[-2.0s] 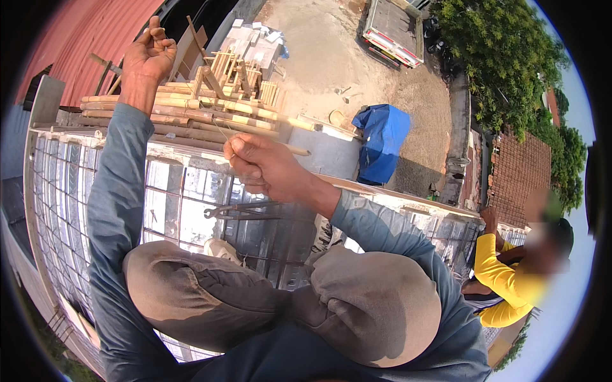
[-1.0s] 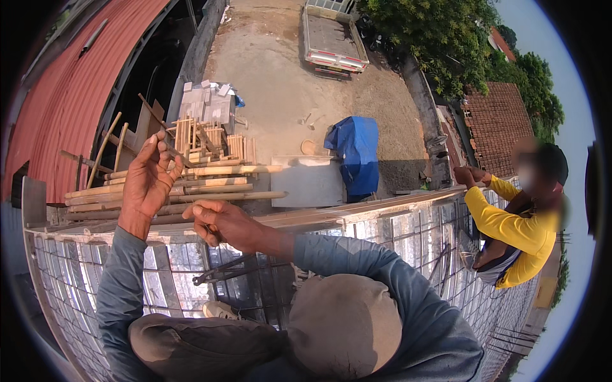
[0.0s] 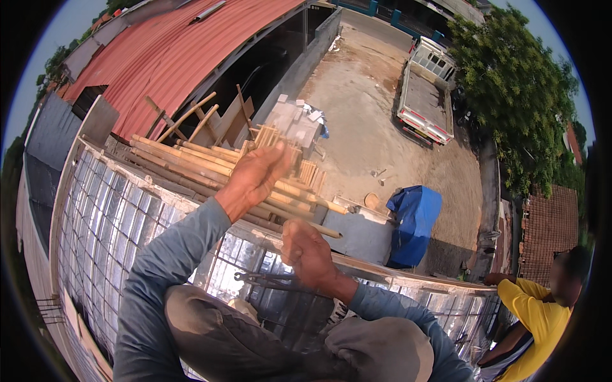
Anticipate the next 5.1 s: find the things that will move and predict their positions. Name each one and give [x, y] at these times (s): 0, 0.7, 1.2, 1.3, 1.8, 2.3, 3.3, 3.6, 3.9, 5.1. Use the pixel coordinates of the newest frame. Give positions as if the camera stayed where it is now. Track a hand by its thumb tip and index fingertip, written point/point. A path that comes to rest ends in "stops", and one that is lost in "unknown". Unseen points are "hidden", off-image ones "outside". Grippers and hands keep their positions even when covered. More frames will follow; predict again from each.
thin metal tie wire: [288, 191] [296, 196] [309, 234] [311, 236] [314, 244] [312, 242] [318, 242] [311, 249] [312, 249] [313, 254]
left hand: [279, 145]/[283, 147] [276, 164]/[277, 167] [303, 227]/[303, 229] [313, 242]/[313, 243] [313, 245]/[314, 245] [311, 243]/[311, 243] [314, 253]/[313, 257] [309, 261]/[309, 264] stops
right hand: [293, 224]/[287, 236] [312, 219]/[309, 219] [316, 241]/[316, 239] [314, 236]/[314, 234] [320, 238]/[318, 239] [309, 239]/[313, 242] [324, 231]/[326, 235] [312, 240]/[316, 242] [310, 239]/[316, 240] [316, 251]/[320, 252]

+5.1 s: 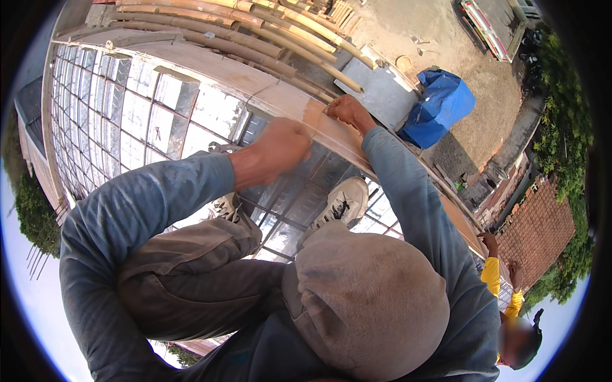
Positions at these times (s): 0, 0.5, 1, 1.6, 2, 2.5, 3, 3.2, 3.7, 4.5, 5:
thin metal tie wire: [318, 122] [309, 117] [319, 121] [324, 131] [338, 144] [344, 143] [334, 138] [331, 147] [331, 148] [319, 138] [316, 144]
left hand: [307, 143]/[306, 149] [309, 145]/[308, 152] [307, 145]/[305, 152] [310, 143]/[309, 149] [322, 149]/[325, 149] [336, 147]/[340, 150] [340, 146]/[348, 145] [340, 147]/[348, 151] [338, 148]/[348, 153] [316, 166]/[333, 158] [328, 158]/[336, 157]
right hand: [325, 114]/[331, 116] [320, 106]/[321, 105] [328, 113]/[338, 113] [340, 126]/[343, 127] [359, 145]/[354, 140] [348, 147]/[349, 142] [342, 150]/[346, 143] [339, 158]/[343, 155] [337, 157]/[342, 148] [320, 163]/[336, 146] [311, 156]/[329, 145]

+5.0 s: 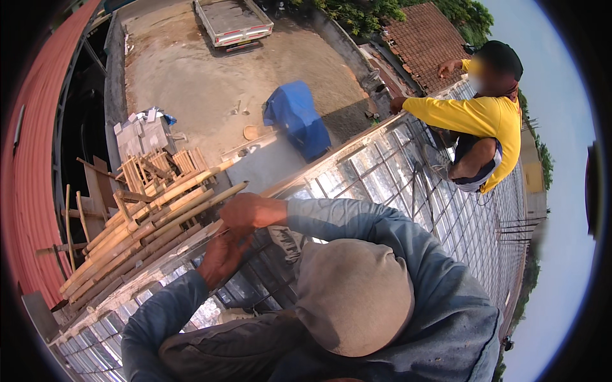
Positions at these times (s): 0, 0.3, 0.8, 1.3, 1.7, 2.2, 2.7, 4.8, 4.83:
thin metal tie wire: [225, 230] [223, 232] [225, 230] [222, 234] [217, 245] [211, 246] [212, 248] [237, 239] [237, 238]
left hand: [238, 227]/[241, 221] [237, 227]/[238, 219] [233, 233]/[235, 219] [237, 229]/[236, 217] [231, 239]/[234, 233] [229, 237]/[232, 237] [221, 236]/[227, 231] [233, 236]/[244, 241] [232, 236]/[243, 241]
right hand: [230, 237]/[233, 223] [228, 240]/[232, 227] [234, 236]/[241, 226] [234, 240]/[223, 236] [228, 244]/[235, 236] [226, 246]/[237, 233] [229, 251]/[233, 239] [245, 238]/[250, 240] [244, 236]/[251, 238]

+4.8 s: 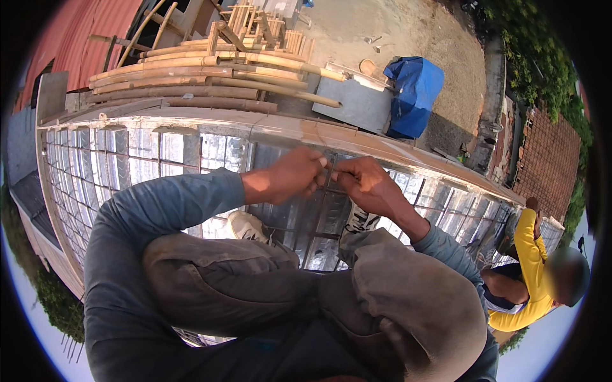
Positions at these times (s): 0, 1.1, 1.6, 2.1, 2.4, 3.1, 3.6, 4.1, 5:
thin metal tie wire: [329, 168] [334, 168] [330, 155] [346, 146] [318, 150] [320, 167] [326, 169] [332, 156] [305, 167]
left hand: [326, 161]/[329, 173] [330, 167]/[339, 172] [325, 163]/[338, 157] [332, 150]/[328, 153] [325, 158]/[328, 161] [317, 173]/[318, 172] [316, 173]/[309, 171] [327, 158]/[315, 163] [305, 182]/[312, 166]
right hand: [341, 176]/[343, 181] [341, 180]/[335, 178] [331, 162]/[336, 166] [356, 161]/[358, 156] [334, 177]/[333, 174] [321, 185]/[326, 191] [342, 196]/[338, 186] [351, 168]/[337, 154] [305, 180]/[295, 174]

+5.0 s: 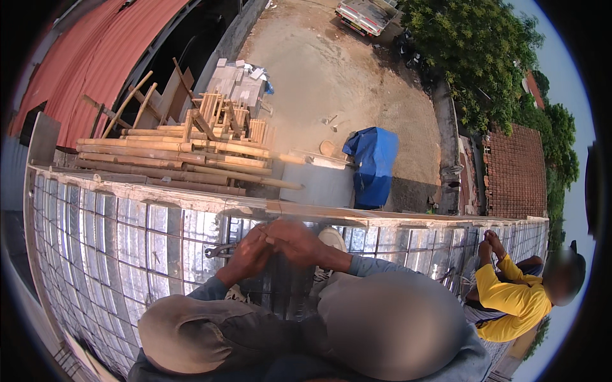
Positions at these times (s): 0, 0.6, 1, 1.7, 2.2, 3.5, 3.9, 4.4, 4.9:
thin metal tie wire: [268, 232] [272, 222] [272, 234] [262, 248] [278, 240] [275, 231] [271, 235] [266, 240] [278, 231]
left hand: [269, 247]/[273, 232] [257, 257]/[261, 235] [238, 269]/[244, 247] [252, 247]/[254, 239] [279, 232]/[279, 234] [274, 230]/[270, 231] [269, 243]/[267, 237] [265, 253]/[266, 248] [273, 233]/[273, 236]
right hand: [268, 239]/[259, 236] [274, 232]/[271, 235] [274, 243]/[271, 241] [284, 268]/[275, 269] [278, 270]/[275, 268] [273, 249]/[276, 247] [274, 248]/[277, 249] [273, 250]/[277, 250] [278, 246]/[280, 246]

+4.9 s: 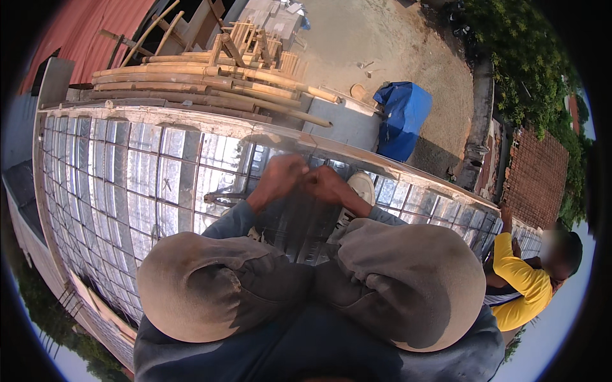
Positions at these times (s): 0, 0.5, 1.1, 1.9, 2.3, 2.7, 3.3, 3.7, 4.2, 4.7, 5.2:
thin metal tie wire: [308, 167] [308, 162] [305, 157] [303, 167] [302, 169] [302, 176] [302, 176] [305, 173] [299, 176] stops
left hand: [303, 168]/[302, 171] [305, 175]/[305, 176] [296, 193]/[295, 179] [295, 192]/[295, 185] [295, 190]/[293, 185] [294, 188]/[290, 185] [295, 187]/[290, 186] [296, 188]/[292, 186] [296, 188]/[293, 187] [294, 185]/[291, 184] [294, 184]/[292, 181]
right hand: [306, 183]/[307, 184] [308, 155]/[310, 171] [306, 159]/[313, 168] [305, 157]/[305, 169] [302, 167]/[307, 177] [303, 182]/[309, 184] [304, 181]/[310, 187] [303, 182]/[306, 184] stops

